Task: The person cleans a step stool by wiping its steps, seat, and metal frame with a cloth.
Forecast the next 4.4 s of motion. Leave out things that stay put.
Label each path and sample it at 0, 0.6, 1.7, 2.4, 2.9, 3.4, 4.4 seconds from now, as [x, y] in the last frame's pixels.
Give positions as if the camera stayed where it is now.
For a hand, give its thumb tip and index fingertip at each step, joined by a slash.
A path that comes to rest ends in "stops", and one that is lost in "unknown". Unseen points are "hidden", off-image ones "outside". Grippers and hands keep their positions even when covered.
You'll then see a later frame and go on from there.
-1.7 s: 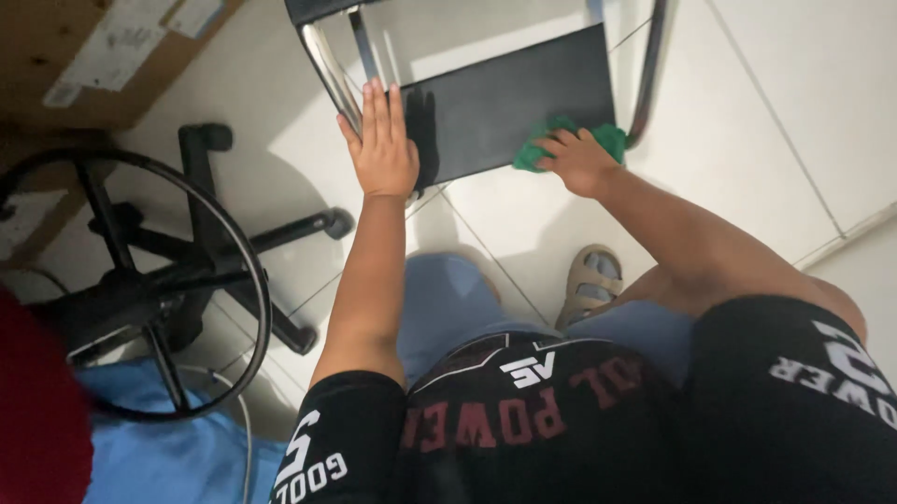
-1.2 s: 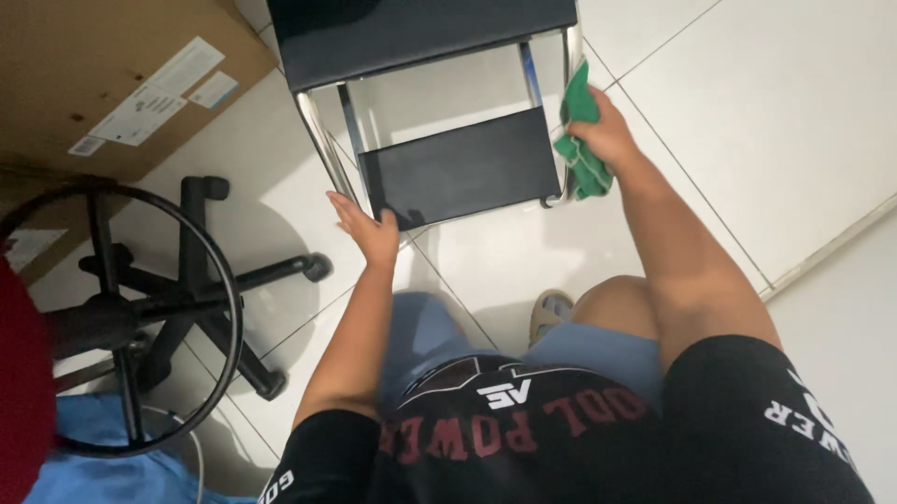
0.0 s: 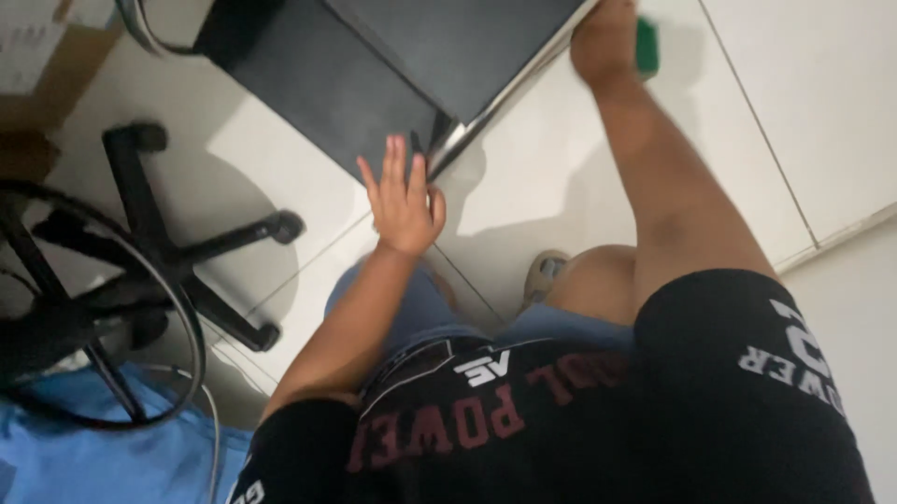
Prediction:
green cleaning cloth: [645, 46] [639, 80] [543, 69] [525, 83] [571, 37] [504, 73] [491, 90]
black and chrome step stool: [399, 63] [400, 73] [341, 84] [330, 100] [330, 99] [330, 99] [353, 119]
left hand: [428, 186]/[417, 152] [424, 226]/[420, 203] [359, 151]/[331, 104] [346, 144]/[315, 96] [352, 139]/[314, 91] [354, 135]/[311, 88] [370, 131]/[331, 98]
right hand: [578, 16]/[576, 2] [575, 60]/[573, 36] [493, 46]/[495, 9] [459, 51]/[460, 23] [503, 44]/[497, 35] [474, 86]/[440, 65] [477, 69]/[473, 63]

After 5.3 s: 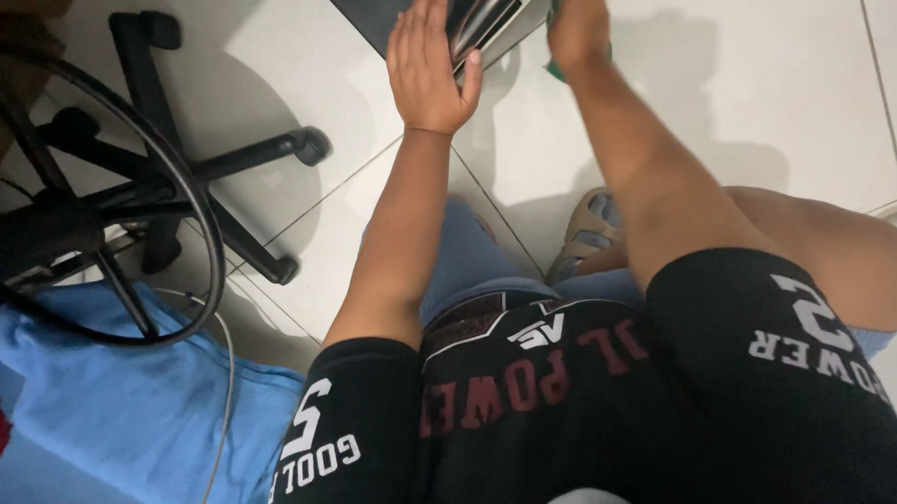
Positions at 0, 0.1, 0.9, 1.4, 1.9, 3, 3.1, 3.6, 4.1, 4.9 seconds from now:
green cleaning cloth: [554, 59] [589, 63] outside [545, 2] outside [535, 15] [518, 22] [516, 86] [533, 19] outside
black and chrome step stool: [455, 20] [457, 18] outside outside outside outside outside outside outside outside
left hand: [473, 48]/outside [475, 48]/outside [474, 41]/outside [464, 48]/outside [456, 60]/outside [456, 60]/outside [455, 59]/outside [449, 57]/outside [444, 60]/outside [437, 54]/outside
right hand: [563, 12]/outside [547, 36]/outside outside [533, 41]/outside outside outside [543, 17]/outside [540, 55]/[530, 43] [545, 10]/outside outside

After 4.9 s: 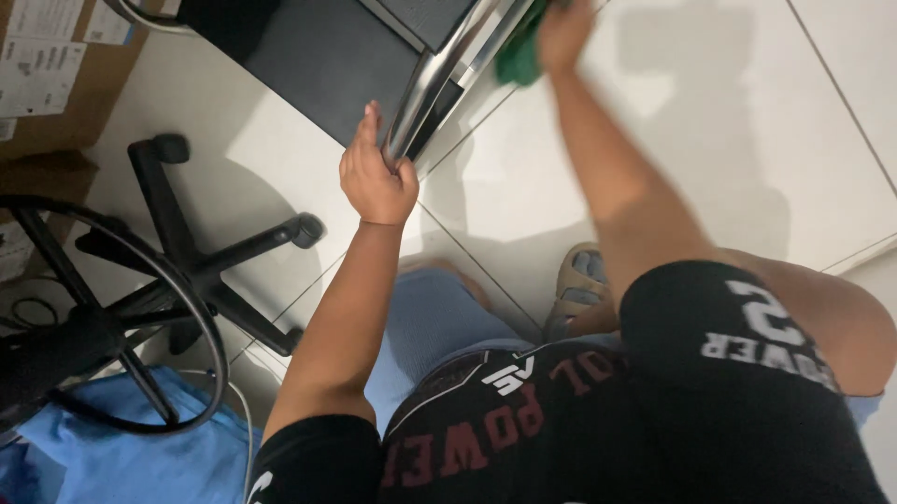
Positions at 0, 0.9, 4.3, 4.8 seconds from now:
green cleaning cloth: [520, 53] outside [480, 92] [447, 138]
black and chrome step stool: [357, 49] outside [298, 64] [278, 84]
left hand: [392, 162]/[367, 108] [408, 164]/[402, 130] [389, 13]/[385, 12] [360, 62]/[342, 19]
right hand: [545, 16]/[553, 0] outside [463, 73]/[478, 50] [421, 119]/[429, 82]

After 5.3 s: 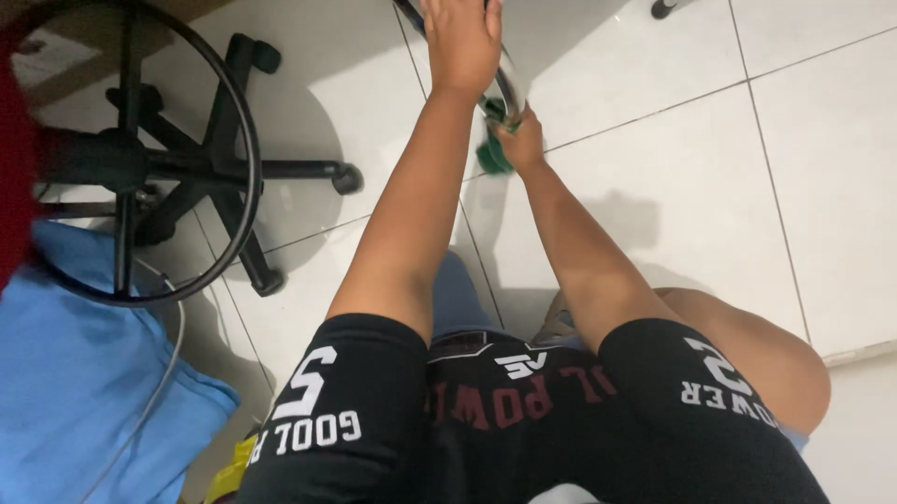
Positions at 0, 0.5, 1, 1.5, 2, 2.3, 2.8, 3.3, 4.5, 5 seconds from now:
green cleaning cloth: [493, 147] [508, 121] [504, 170] [503, 93] [539, 119] [503, 43] [554, 79] [512, 132] [543, 135] [562, 183]
right hand: [492, 124]/[508, 109] [480, 77]/[498, 49] [497, 134]/[511, 119] [490, 86]/[508, 64] [547, 93]/[556, 69] [497, 73]/[510, 32] [545, 88]/[566, 52] [519, 148]/[503, 126] [503, 139]/[510, 112] [563, 164]/[542, 146]

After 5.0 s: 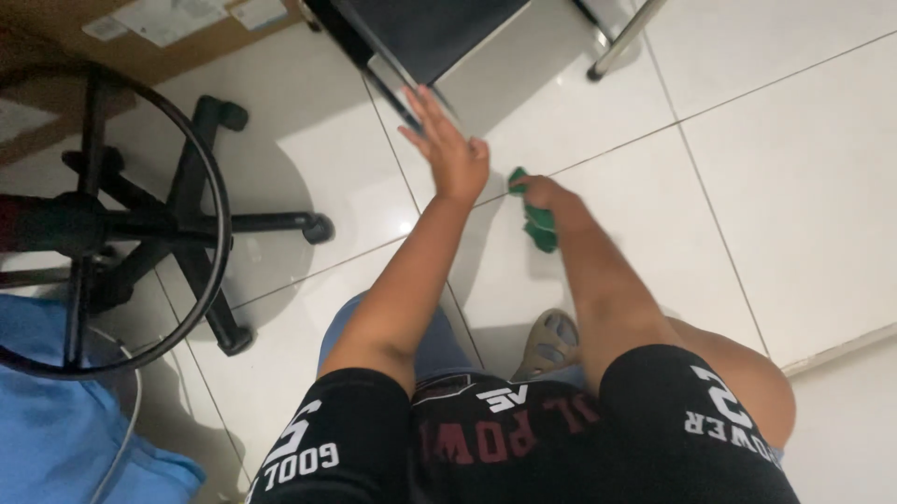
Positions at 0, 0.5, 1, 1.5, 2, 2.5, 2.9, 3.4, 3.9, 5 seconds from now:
green cleaning cloth: [537, 217] [666, 115] [615, 74] [664, 76] [602, 154] [632, 105] [600, 165] [616, 121] [631, 133] [626, 43]
black and chrome step stool: [442, 35] [467, 72] [461, 76] [449, 69] [448, 81] [445, 79] [454, 69] [446, 68] [449, 66] [449, 60]
left hand: [469, 140]/[418, 87] [393, 180]/[347, 119] [581, 95]/[613, 31] [562, 98]/[607, 43] [558, 83]/[609, 39] [564, 80]/[607, 42] [573, 78]/[610, 45] [562, 79]/[610, 40] [559, 78]/[611, 37] [559, 85]/[602, 40]
right hand: [535, 199]/[514, 185] [664, 103]/[669, 61] [598, 109]/[609, 79] [650, 103]/[663, 80] [600, 166]/[592, 145] [608, 123]/[622, 99] [601, 173]/[589, 151] [598, 145]/[593, 122] [632, 150]/[642, 114] [630, 56]/[655, 16]

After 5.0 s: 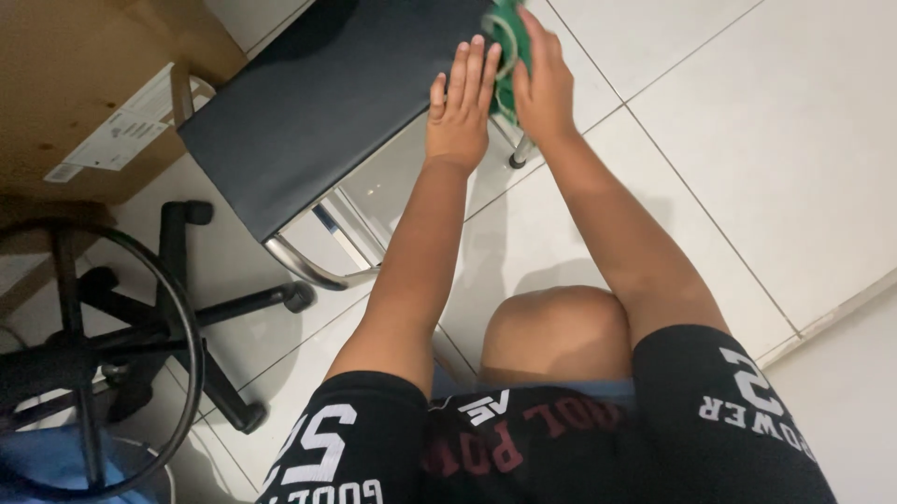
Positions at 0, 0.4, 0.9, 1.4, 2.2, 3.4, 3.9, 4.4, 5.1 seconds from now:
green cleaning cloth: [506, 49] [553, 159] [531, 86] [563, 71] [547, 96] [558, 80] [518, 136] [486, 30] [278, 185]
black and chrome step stool: [343, 119] [354, 114] [340, 122] [337, 124] [326, 138] [347, 122] [366, 113] [356, 113] [336, 112]
left hand: [464, 105]/[486, 52] [459, 107]/[490, 46] [464, 97]/[489, 39] [461, 98]/[495, 38] [469, 102]/[490, 56] [463, 112]/[493, 45] [383, 211]/[346, 156] [330, 240]/[259, 223] [324, 236]/[255, 227]
right hand: [516, 60]/[523, 14] [565, 149]/[564, 122] [538, 131]/[517, 104] [572, 119]/[546, 89] [563, 100]/[554, 66] [556, 72]/[551, 54] [535, 132]/[536, 109] [513, 43]/outside [315, 183]/[288, 162]

